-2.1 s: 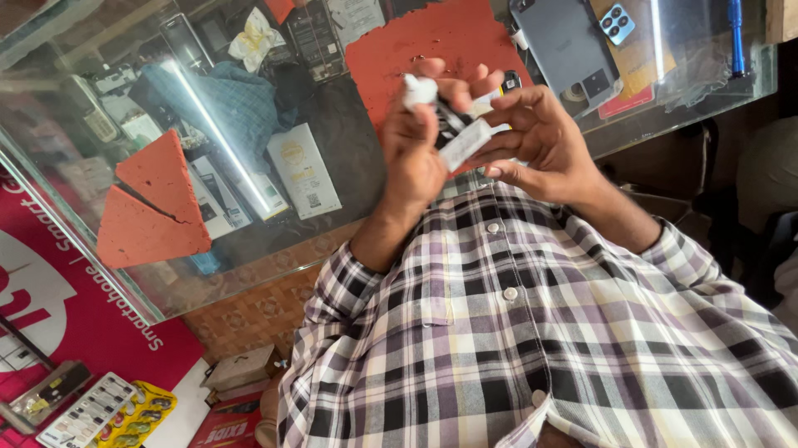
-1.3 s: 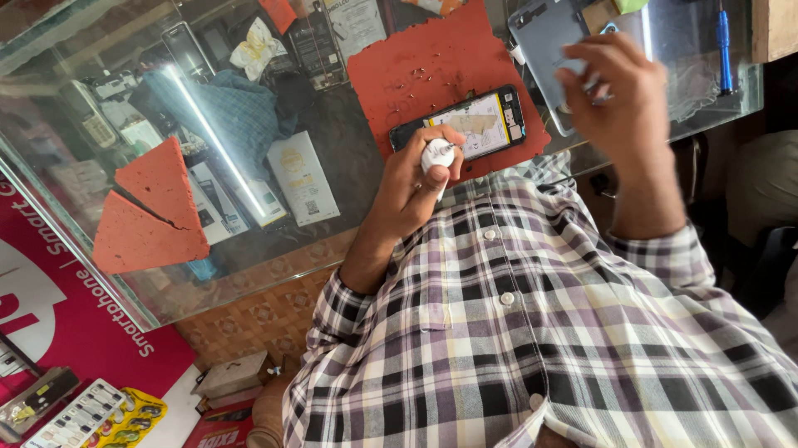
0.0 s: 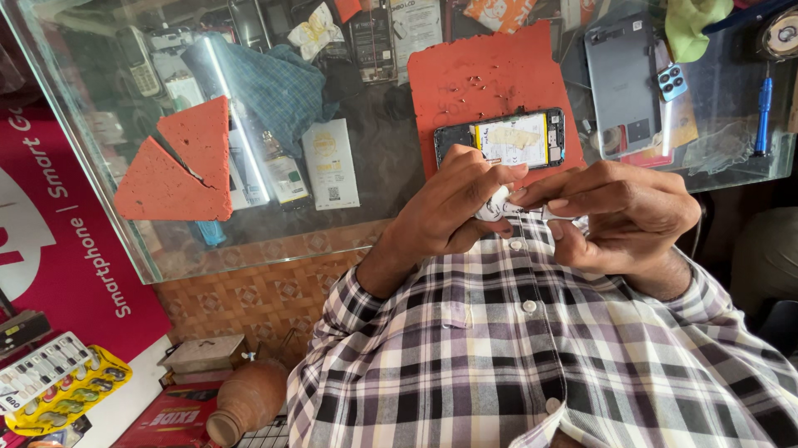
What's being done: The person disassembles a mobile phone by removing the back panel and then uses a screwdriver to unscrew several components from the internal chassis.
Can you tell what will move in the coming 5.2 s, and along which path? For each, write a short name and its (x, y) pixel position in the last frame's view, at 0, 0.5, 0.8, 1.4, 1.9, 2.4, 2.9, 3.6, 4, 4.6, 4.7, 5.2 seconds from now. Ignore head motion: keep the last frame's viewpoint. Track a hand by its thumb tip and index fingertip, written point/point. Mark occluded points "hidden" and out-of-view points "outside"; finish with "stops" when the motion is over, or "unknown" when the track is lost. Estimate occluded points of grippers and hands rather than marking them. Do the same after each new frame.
black and white glue tube: (495, 204) (495, 205) (496, 203) (497, 199) (499, 193) (517, 194) (529, 197) (524, 194) (455, 164) (480, 149) (482, 144) (531, 128)
small white glue cap: (560, 213) (559, 214) (559, 213) (522, 199) (516, 189) (535, 193) (552, 201) (704, 122) (786, 80) (738, 79) (728, 79) (728, 79)
left hand: (515, 240)/(524, 166) (515, 240)/(524, 167) (514, 241)/(523, 167) (521, 223)/(521, 159) (521, 220)/(516, 164) (534, 216)/(521, 171) (543, 211)/(542, 198) (540, 218)/(527, 153) (474, 187)/(468, 148) (462, 137)/(493, 131) (450, 135)/(491, 118) (516, 159)/(516, 119)
right hand: (550, 211)/(558, 208) (550, 208)/(560, 207) (550, 212)/(560, 209) (545, 197)/(536, 192) (525, 187)/(525, 180) (533, 198)/(539, 182) (559, 198)/(565, 195) (544, 199)/(549, 170) (759, 114)/(758, 98) (681, 93)/(697, 82) (586, 138)/(569, 136) (565, 103)/(554, 95)

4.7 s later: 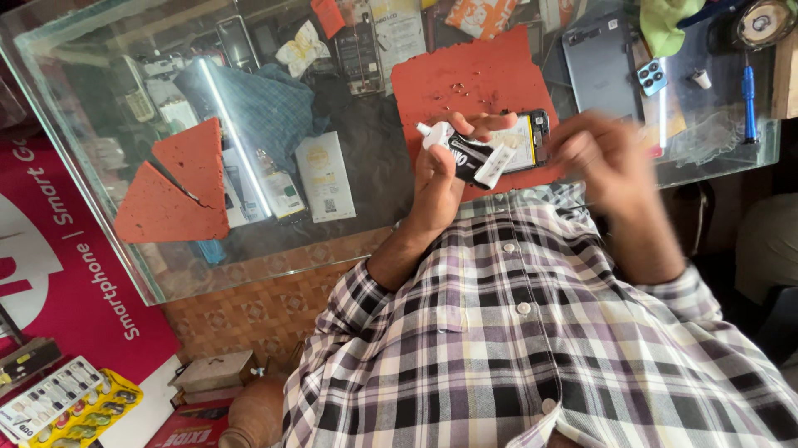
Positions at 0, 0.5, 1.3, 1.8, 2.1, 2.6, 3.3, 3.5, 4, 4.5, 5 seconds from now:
black and white glue tube: (466, 154) (514, 136) (501, 160) (495, 152) (506, 148) (525, 125) (506, 145) (525, 139) (568, 139) (588, 138) (593, 136)
opened phone with exposed battery: (494, 144) (494, 144) (494, 144) (494, 144) (494, 144) (494, 144) (494, 144) (494, 144) (493, 144) (503, 128) (505, 125)
left hand: (435, 148)/(474, 129) (502, 166)/(500, 128) (501, 136)/(498, 128) (495, 136)/(490, 112) (506, 128)/(502, 123) (525, 140)/(506, 123) (511, 129)/(507, 121) (514, 141)/(494, 99) (476, 188)/(468, 152) (480, 161)/(486, 137) (479, 154)/(483, 137)
right hand: (569, 142)/(554, 140) (545, 110)/(534, 103) (512, 133)/(509, 124) (507, 138)/(501, 129) (520, 131)/(520, 130) (524, 127)/(535, 118) (509, 147)/(516, 126) (519, 156)/(513, 135) (569, 138)/(552, 117) (594, 136)/(576, 144) (600, 135)/(579, 144)

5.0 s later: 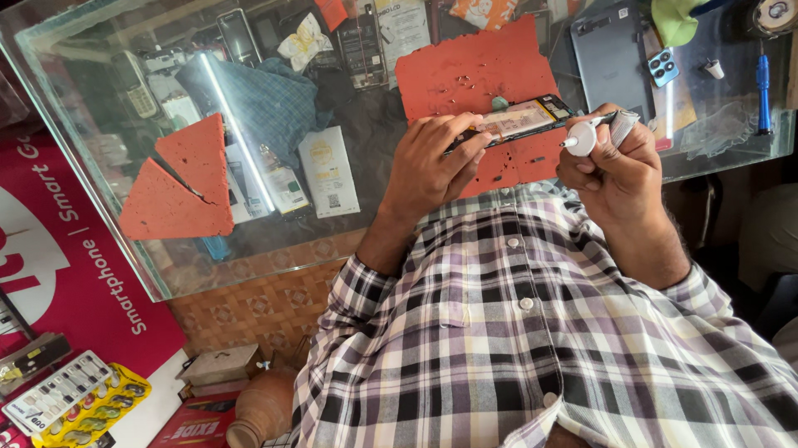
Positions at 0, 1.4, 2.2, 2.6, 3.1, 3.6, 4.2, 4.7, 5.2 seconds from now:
black and white glue tube: (598, 132) (532, 145) (582, 130) (546, 148) (544, 147) (543, 150) (540, 152) (537, 153) (730, 76)
right hand: (606, 132)/(584, 141) (524, 143)/(527, 126) (571, 118)/(577, 107) (543, 136)/(546, 129) (543, 138)/(545, 127) (543, 137)/(546, 132) (547, 141)/(544, 136) (545, 144)/(541, 136) (709, 72)/(728, 49)

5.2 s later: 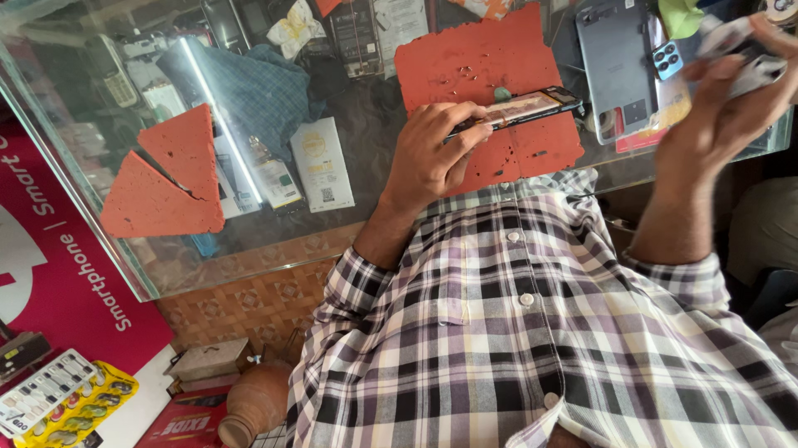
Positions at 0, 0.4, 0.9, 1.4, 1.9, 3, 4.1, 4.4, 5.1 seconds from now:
black and white glue tube: (746, 65) (679, 56) stops
tiny dark phone side button: (540, 153) (540, 153) (547, 158) (544, 155) (541, 151) (498, 124) hidden hidden hidden
left hand: (486, 134)/(487, 124) (488, 134)/(489, 121) (488, 134)/(489, 122) (487, 134)/(485, 122) (486, 135)/(487, 123) (483, 136)/(486, 123) (485, 134)/(484, 123) (487, 131)/(488, 113) (491, 127)/(490, 103)
right hand: (722, 61)/(743, 36) (651, 105)/(666, 85) (556, 161)/(552, 155) (569, 159)/(574, 162) (549, 158)/(548, 148) (510, 127)/(509, 121) (525, 122)/(527, 104) (529, 118)/(525, 106) (516, 117)/(511, 117)

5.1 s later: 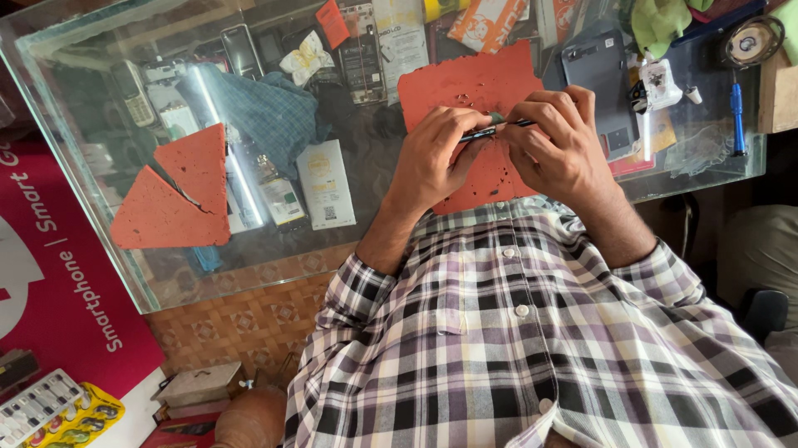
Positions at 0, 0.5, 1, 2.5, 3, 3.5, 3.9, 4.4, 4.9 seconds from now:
opened phone with exposed battery: (496, 128) (498, 123) (505, 121) (507, 127) (507, 127) stops
tiny dark phone side button: (493, 192) (493, 192) (493, 192) (597, 122) (598, 132) (565, 126) (560, 124) (535, 132) hidden
left hand: (486, 142)/(484, 120) (487, 134)/(487, 125) (491, 132)/(489, 124) (491, 142)/(491, 133) stops
right hand: (509, 134)/(504, 133) (523, 134)/(513, 123) (559, 148)/(553, 147) (609, 120)/(612, 118) (609, 131)/(610, 131) (571, 129)/(573, 120) (564, 130)/(569, 122) (539, 142)/(541, 131) (529, 144)/(530, 132)

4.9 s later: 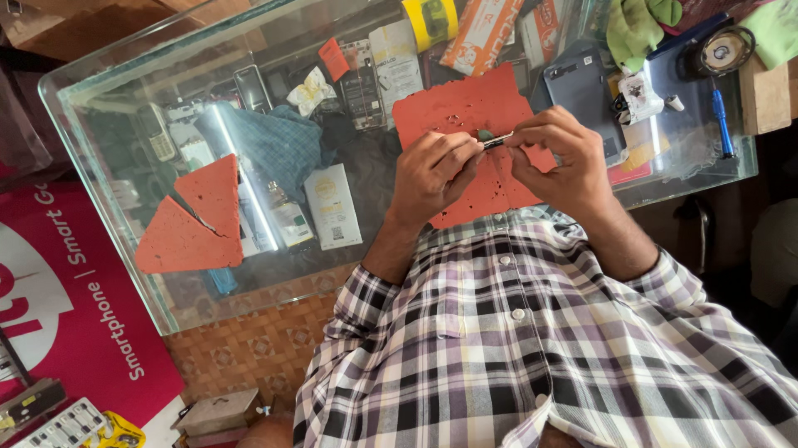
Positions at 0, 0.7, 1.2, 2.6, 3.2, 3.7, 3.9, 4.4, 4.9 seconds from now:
right hand: (512, 152)/(511, 141) (509, 150)/(500, 138) (499, 156)/(494, 141) (504, 156)/(495, 138) (503, 148)/(493, 130) (500, 149)/(501, 137) (501, 150)/(502, 139) (505, 148)/(498, 137) (507, 152)/(498, 112)

